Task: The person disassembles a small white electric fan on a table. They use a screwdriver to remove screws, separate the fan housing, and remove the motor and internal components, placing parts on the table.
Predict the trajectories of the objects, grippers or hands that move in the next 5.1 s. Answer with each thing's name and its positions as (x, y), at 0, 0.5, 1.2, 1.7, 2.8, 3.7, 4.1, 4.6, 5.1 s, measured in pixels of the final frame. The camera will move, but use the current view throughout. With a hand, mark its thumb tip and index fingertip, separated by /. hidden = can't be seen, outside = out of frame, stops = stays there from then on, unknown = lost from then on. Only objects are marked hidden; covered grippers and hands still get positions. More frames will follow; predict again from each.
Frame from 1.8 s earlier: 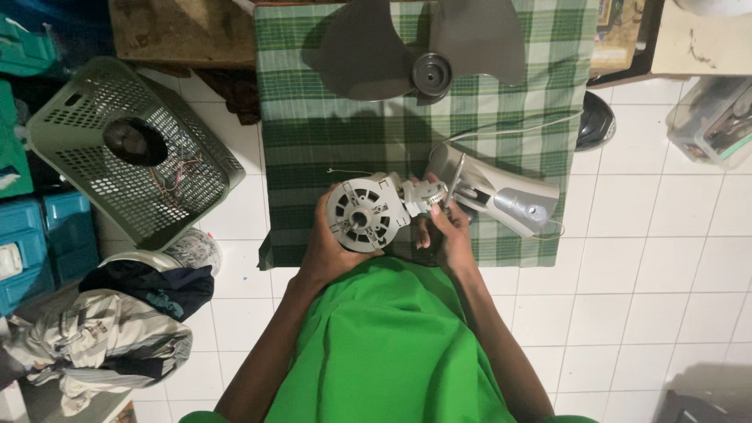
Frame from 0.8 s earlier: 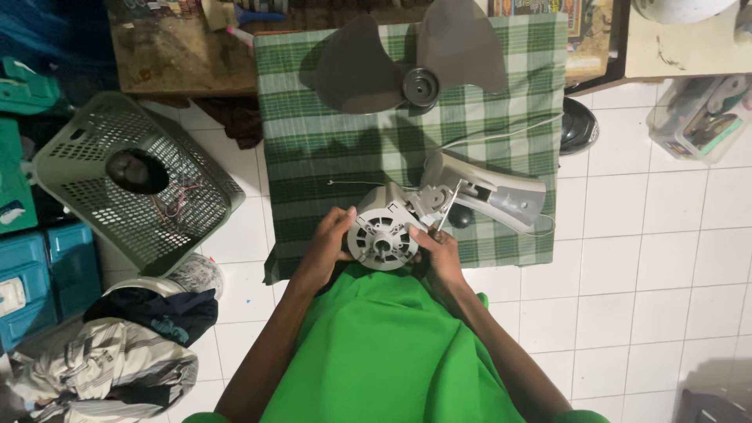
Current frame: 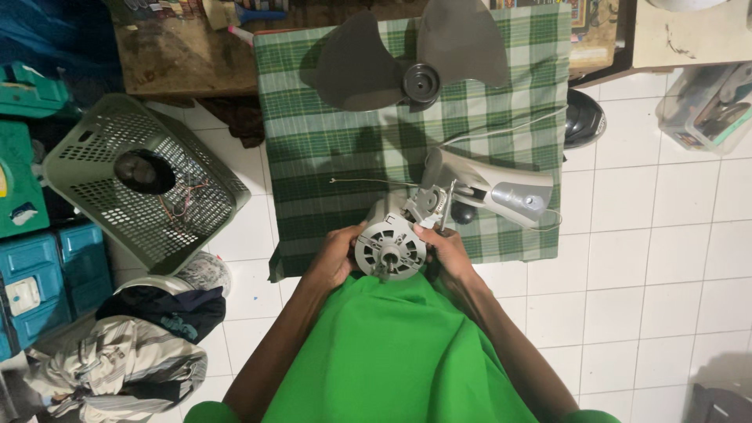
round white vented motor cover: (390, 249) (381, 236) (383, 242) (383, 245) (385, 242) (385, 247) stops
screwdriver with dark handle: (444, 223) (457, 239) hidden hidden hidden hidden hidden hidden hidden
left hand: (362, 220)/(360, 237) (364, 217)/(351, 226) (369, 226)/(357, 216) (378, 217)/(379, 208) (383, 212)/(379, 203) (382, 216)/(381, 206) (385, 216)/(383, 206) (382, 223)/(383, 215) (380, 227)/(385, 215)
right hand: (416, 228)/(420, 236) (439, 249)/(447, 245) (423, 239)/(426, 231) (414, 234)/(417, 240) (424, 234)/(423, 231) (421, 244)/(422, 240) (420, 244)/(424, 241) (419, 247)/(422, 245) (419, 249)/(424, 247)

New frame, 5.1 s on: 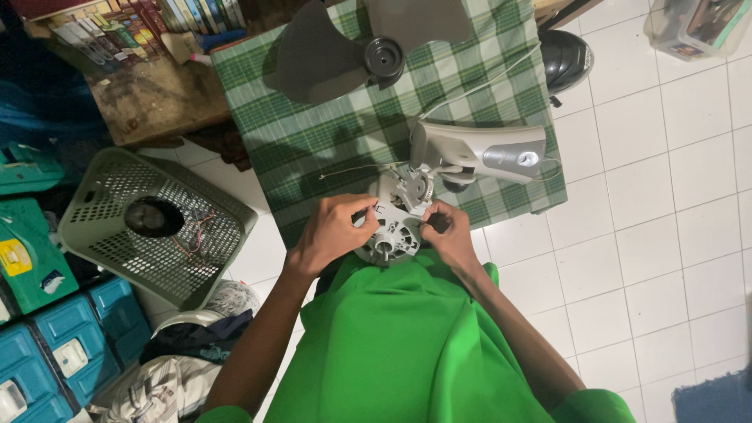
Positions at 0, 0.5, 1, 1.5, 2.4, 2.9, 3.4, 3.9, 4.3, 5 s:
round white vented motor cover: (391, 231) (392, 232) (389, 231) (386, 239) (384, 230) (381, 226) (384, 222) (391, 217) (393, 216) (397, 221)
left hand: (373, 210)/(376, 197) (374, 210)/(373, 204) (386, 235)/(373, 200) (388, 240)/(376, 217) (380, 214)/(370, 192) (374, 209)/(373, 188) (365, 206)/(372, 187) (367, 218)/(358, 200) (374, 221)/(361, 209) (373, 229)/(367, 220)
right hand: (422, 226)/(426, 223) (419, 226)/(423, 224) (405, 232)/(417, 218) (403, 240)/(407, 219) (413, 207)/(415, 215) (395, 224)/(415, 212) (400, 220)/(421, 210) (415, 234)/(421, 229) (414, 230)/(425, 231) (418, 236)/(429, 229)

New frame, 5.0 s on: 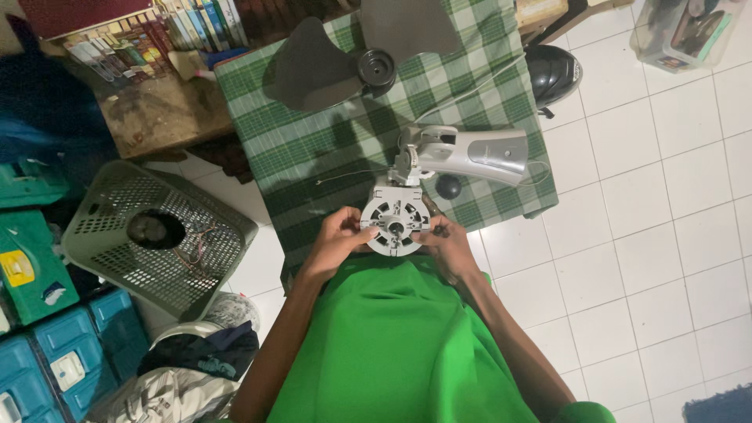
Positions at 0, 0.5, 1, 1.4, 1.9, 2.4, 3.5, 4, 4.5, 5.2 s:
round white vented motor cover: (396, 223) (398, 227) (407, 248) (424, 255) hidden hidden (403, 229) (398, 230) (399, 238) (324, 178)
white fan motor housing with motor: (396, 206) (391, 212) (395, 229) (405, 226) (402, 223) (397, 232) (401, 209) (400, 219) stops
left hand: (373, 231)/(367, 223) (363, 208)/(406, 223) (377, 211)/(405, 204) (414, 258)/(403, 217) (393, 213)/(407, 212) (384, 211)/(402, 207) (372, 205)/(406, 208) (364, 225)/(364, 216) (366, 234)/(363, 222) (293, 193)/(290, 184)
right hand: (417, 237)/(427, 231) (411, 234)/(411, 210) (368, 248)/(360, 222) (392, 254)/(376, 225) (396, 257)/(381, 225) (384, 244)/(378, 233) (438, 237)/(439, 235) (431, 236)/(434, 229) (432, 241)/(436, 231) (361, 166)/(359, 154)

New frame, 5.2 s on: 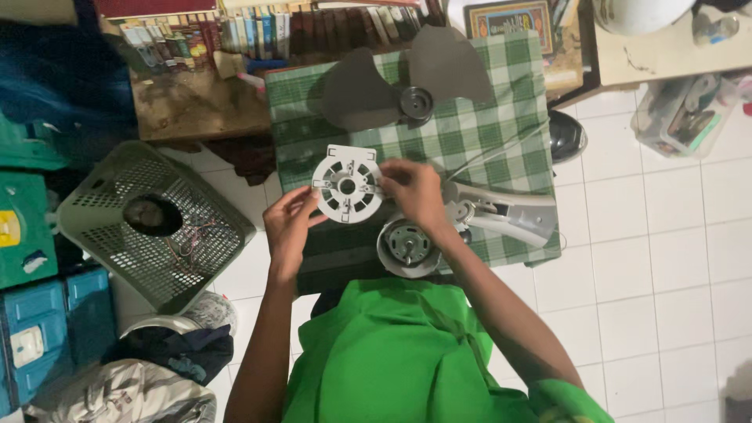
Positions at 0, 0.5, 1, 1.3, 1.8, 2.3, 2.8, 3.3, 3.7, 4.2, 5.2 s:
round white vented motor cover: (347, 186) (321, 168) stops
white fan motor housing with motor: (408, 247) (408, 247) (408, 247) (408, 247) (407, 243) (405, 242) (398, 204) (387, 174) (384, 184) (388, 185) (377, 196)
white and gray fan stand: (503, 215) (503, 215) (503, 215) (503, 215) (503, 215) (497, 212) (536, 180) (526, 129) (516, 159) (487, 184) (487, 184)
white plastic ring nut: (441, 201) (441, 201) (441, 201) (441, 201) (441, 201) (441, 201) (441, 201) (441, 201) (441, 201) (442, 203) (530, 92)
left hand: (316, 193)/(313, 184) (298, 176)/(294, 175) (295, 178)/(285, 178) (328, 221)/(319, 206) (405, 268)/(381, 206) (407, 266)/(387, 211) (400, 240)/(380, 172) (395, 207)/(366, 141) (393, 214)/(358, 148) (393, 217)/(366, 151) (384, 225)/(351, 164)
right hand: (384, 181)/(384, 170) (350, 168)/(341, 154) (348, 167)/(344, 148) (440, 191)/(431, 176) (455, 248)/(462, 235) (456, 238)/(501, 219) (469, 187)/(492, 150) (454, 151)/(460, 107) (464, 166)/(478, 126) (448, 221)/(450, 197) (518, 103)/(542, 82)

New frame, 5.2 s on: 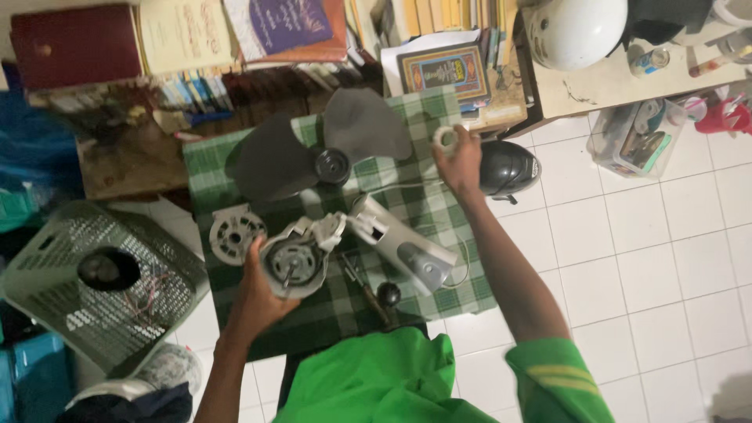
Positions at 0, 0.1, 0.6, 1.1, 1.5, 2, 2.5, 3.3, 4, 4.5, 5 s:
white fan motor housing with motor: (294, 263) (293, 270) (308, 262) (309, 242) (302, 250) (297, 261) (298, 259) (306, 251) (306, 248) (311, 254) (310, 263)
white plastic ring nut: (445, 139) (439, 127) (427, 109) (436, 106) stops
small metal screw: hidden hidden hidden hidden hidden (365, 249) (372, 250) (448, 112) (436, 126) hidden hidden
left hand: (302, 294)/(258, 238) (302, 299)/(259, 243) (312, 298)/(267, 243) (316, 277)/(274, 225) (315, 280)/(278, 229) (313, 287)/(269, 236) (311, 284)/(270, 235) (314, 289)/(270, 238) (314, 284)/(271, 233) (326, 288)/(277, 236) (325, 289)/(275, 240)
right hand: (434, 150)/(454, 129) (430, 136)/(450, 116) (417, 122)/(434, 99) (437, 152)/(448, 138) (369, 265)/(366, 253) (367, 256)/(367, 245) (376, 259)/(375, 252) (447, 107)/(446, 109) (450, 139)/(447, 146) (381, 260)/(378, 251) (376, 260)/(376, 257)

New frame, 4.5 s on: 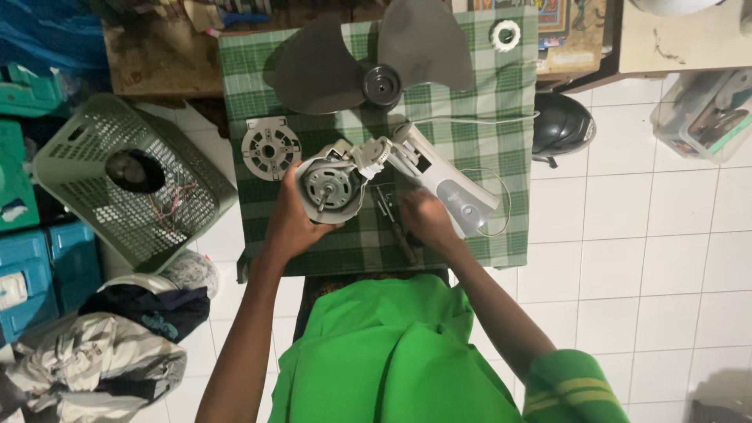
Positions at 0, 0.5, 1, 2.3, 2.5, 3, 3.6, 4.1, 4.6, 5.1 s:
small metal screw: hidden (393, 193) (412, 197) (511, 64) hidden hidden hidden hidden hidden hidden
small metal screw: hidden hidden hidden hidden hidden hidden hidden (387, 194) (466, 181) (512, 52)
left hand: (341, 225)/(298, 163) (340, 226)/(295, 166) (339, 223)/(294, 166) (335, 220)/(291, 166) (336, 222)/(291, 166) (336, 219)/(293, 164) (335, 222)/(289, 170) (335, 225)/(290, 171) (334, 222)/(289, 167) (328, 232)/(290, 175)
right hand: (403, 206)/(401, 196) (397, 205)/(398, 202) (418, 207)/(418, 196) (514, 66)/(519, 64) (507, 106)/(512, 105) (401, 216)/(401, 207) (393, 204)/(395, 205) (393, 206)/(396, 208) (463, 180)/(464, 170) (511, 48)/(514, 49)

